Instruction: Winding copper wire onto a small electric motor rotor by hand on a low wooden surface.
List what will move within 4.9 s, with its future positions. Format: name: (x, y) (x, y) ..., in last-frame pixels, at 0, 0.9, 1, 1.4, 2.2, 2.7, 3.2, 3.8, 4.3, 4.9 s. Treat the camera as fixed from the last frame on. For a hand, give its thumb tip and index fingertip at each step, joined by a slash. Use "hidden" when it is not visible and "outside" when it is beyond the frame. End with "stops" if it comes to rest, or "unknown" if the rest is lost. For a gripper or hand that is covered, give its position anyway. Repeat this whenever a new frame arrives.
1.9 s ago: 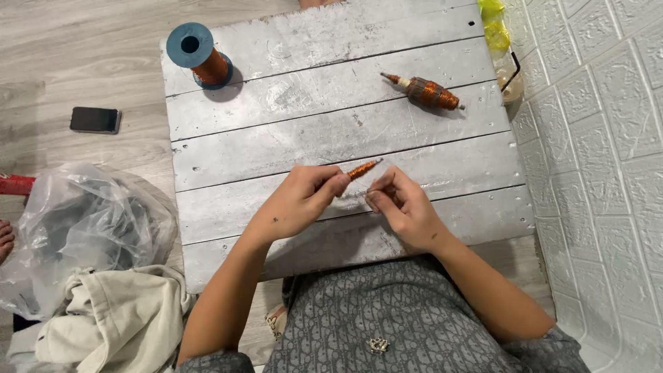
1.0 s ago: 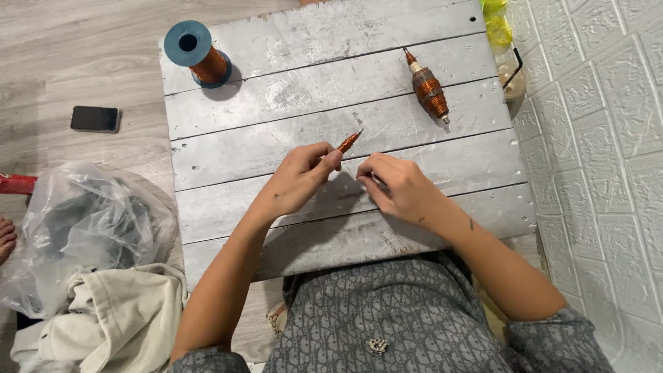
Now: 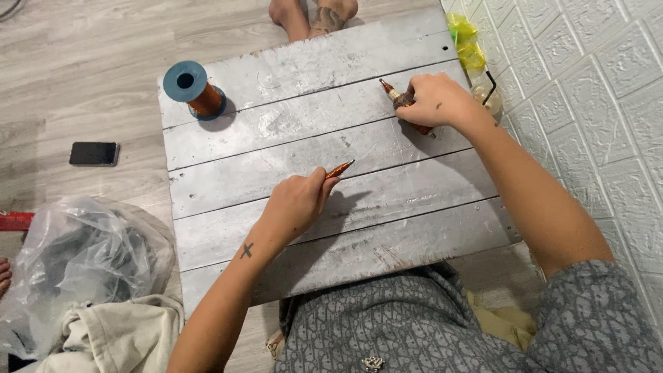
thin metal rod wound with copper wire: (326, 176) (290, 224) (293, 228) (311, 232) (338, 154) (330, 148) stops
copper-wound motor rotor: (410, 110) (416, 92) (408, 98) (396, 104) (403, 109) stops
left hand: (334, 183)/(318, 188) (300, 229)/(291, 235) (306, 231)/(297, 237) (321, 239)/(305, 236) (338, 152)/(340, 161) (332, 152)/(329, 150) (333, 157)/(335, 153) (328, 150)/(331, 146) (330, 154)/(334, 151) (346, 153)/(343, 148)
right hand: (393, 112)/(415, 98) (403, 93)/(408, 88) (392, 105)/(405, 93) (392, 120)/(394, 84) (340, 158)/(337, 148) (338, 149)/(336, 141) (338, 159)/(337, 154) (342, 149)/(338, 142) (344, 154)/(341, 144) (345, 156)/(340, 145)

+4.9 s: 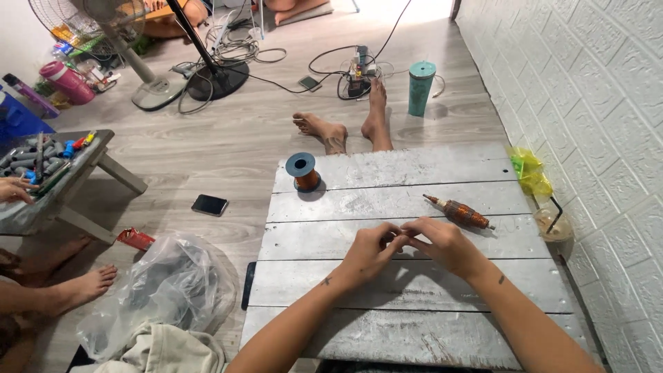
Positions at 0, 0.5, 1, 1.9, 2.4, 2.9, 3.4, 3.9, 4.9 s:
thin metal rod wound with copper wire: (394, 236) (393, 233) (399, 253) (403, 255) (409, 273) stops
copper-wound motor rotor: (460, 213) (460, 213) (460, 213) (460, 213) (455, 211) (453, 212) (454, 215) (447, 218) (434, 219)
left hand: (405, 238)/(403, 234) (399, 231)/(401, 231) (413, 258)/(406, 250) (415, 257)/(414, 251) (426, 286)/(420, 282) (424, 289)/(421, 277) (417, 215)/(420, 198) (422, 198)/(424, 197) (400, 208)/(402, 212)
right hand: (404, 240)/(401, 229) (408, 233)/(403, 218) (412, 233)/(407, 233) (434, 215)/(433, 207) (448, 224)/(451, 195) (450, 224)/(450, 203) (450, 224)/(449, 203) (450, 229)/(443, 210) (437, 227)/(428, 210)

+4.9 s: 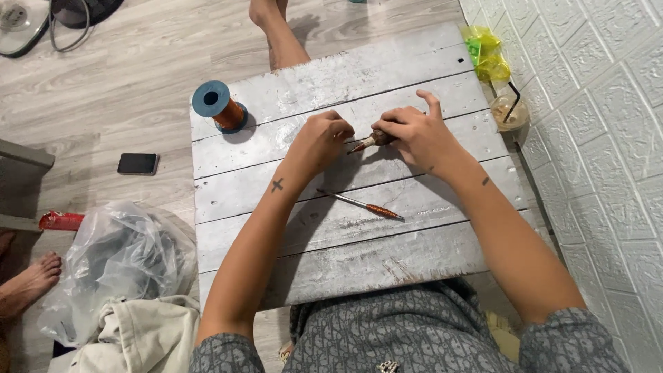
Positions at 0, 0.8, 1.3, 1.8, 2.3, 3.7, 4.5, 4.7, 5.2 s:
left hand: (347, 129)/(350, 134) (344, 151)/(351, 149) (341, 145)/(351, 144) (347, 148)/(352, 143) (346, 149)/(349, 143) (351, 151)/(347, 147) (343, 144)/(348, 146) (326, 142)/(332, 125) (355, 147)/(356, 132)
right hand: (391, 144)/(379, 126) (386, 147)/(375, 129) (384, 142)/(370, 121) (383, 140)/(376, 115) (384, 143)/(371, 125) (381, 142)/(371, 130) (375, 134)/(367, 126) (377, 130)/(371, 117) (380, 136)/(370, 118)

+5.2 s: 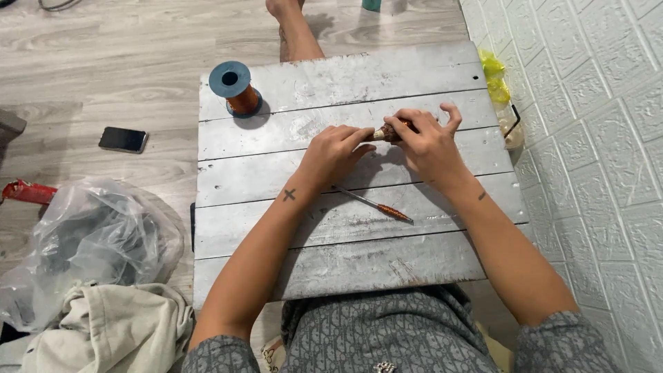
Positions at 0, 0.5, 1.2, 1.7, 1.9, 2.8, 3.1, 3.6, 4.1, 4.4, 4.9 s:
thin metal rod wound with copper wire: (375, 205) (375, 205) (375, 205) (375, 205) (375, 205) (377, 194) (353, 167) (317, 149) (264, 59) (282, 118) (339, 143)
copper-wound motor rotor: (397, 131) (395, 131) (401, 130) (401, 129) (400, 130) (422, 116) (420, 116) (431, 111) (408, 127) (416, 111) (426, 112)
left hand: (370, 145)/(373, 130) (360, 130)/(375, 148) (374, 140)/(373, 130) (372, 146)/(379, 123) (372, 142)/(375, 129) (391, 195)/(389, 193) (369, 169)/(367, 162) (334, 145)/(332, 142) (276, 57)/(275, 58) (301, 120)/(302, 112) (350, 149)/(345, 139)
right hand: (394, 137)/(389, 118) (393, 128)/(386, 123) (393, 133)/(392, 116) (396, 133)/(394, 116) (397, 136)/(394, 117) (422, 126)/(417, 102) (420, 130)/(423, 95) (430, 121)/(431, 96) (412, 140)/(412, 111) (419, 122)/(425, 100) (363, 157)/(355, 150)

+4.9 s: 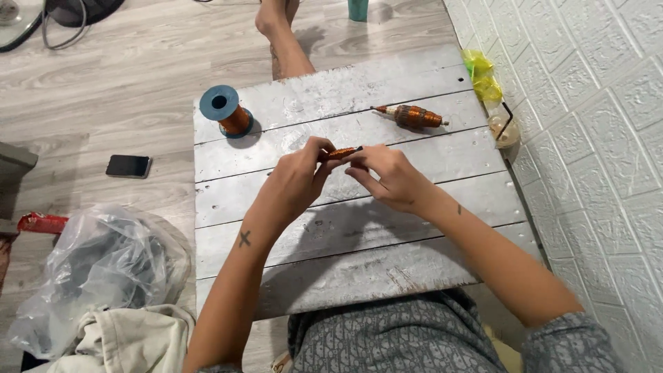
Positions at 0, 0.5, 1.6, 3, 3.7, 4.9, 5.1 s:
thin metal rod wound with copper wire: (322, 159) (314, 164) (333, 165) (342, 186) (330, 160) (280, 144) (284, 149)
left hand: (336, 162)/(330, 153) (325, 163)/(325, 156) (334, 167)/(335, 167) (348, 187)/(346, 188) (342, 157)/(336, 164) (291, 143)/(290, 145) (296, 147)/(293, 145)
right hand: (349, 169)/(342, 163) (339, 162)/(339, 170) (350, 169)/(350, 167) (355, 162)/(357, 162) (378, 144)/(370, 141) (403, 128)/(404, 96) (414, 119)/(415, 89)

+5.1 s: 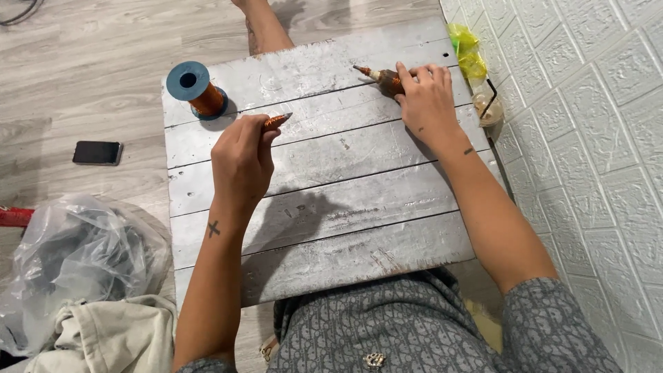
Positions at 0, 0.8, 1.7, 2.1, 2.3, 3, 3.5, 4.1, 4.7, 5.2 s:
thin metal rod wound with copper wire: (259, 128) (251, 139) (305, 139) (302, 147) (315, 167) (299, 138) (323, 170) (321, 153) (318, 137) (315, 145)
left hand: (273, 127)/(270, 124) (271, 141)/(270, 137) (316, 141)/(308, 138) (315, 150)/(307, 144) (324, 171)/(322, 163) (306, 142)/(303, 140) (325, 168)/(323, 177) (320, 149)/(324, 170) (325, 133)/(330, 145) (324, 148)/(312, 155)
right hand: (399, 96)/(400, 64) (395, 90)/(393, 63) (335, 147)/(323, 134) (337, 149)/(346, 171) (331, 156)/(319, 162) (331, 156)/(331, 153) (342, 132)/(342, 131) (338, 145)/(340, 145) (337, 149)/(339, 150) (516, 80)/(526, 57)

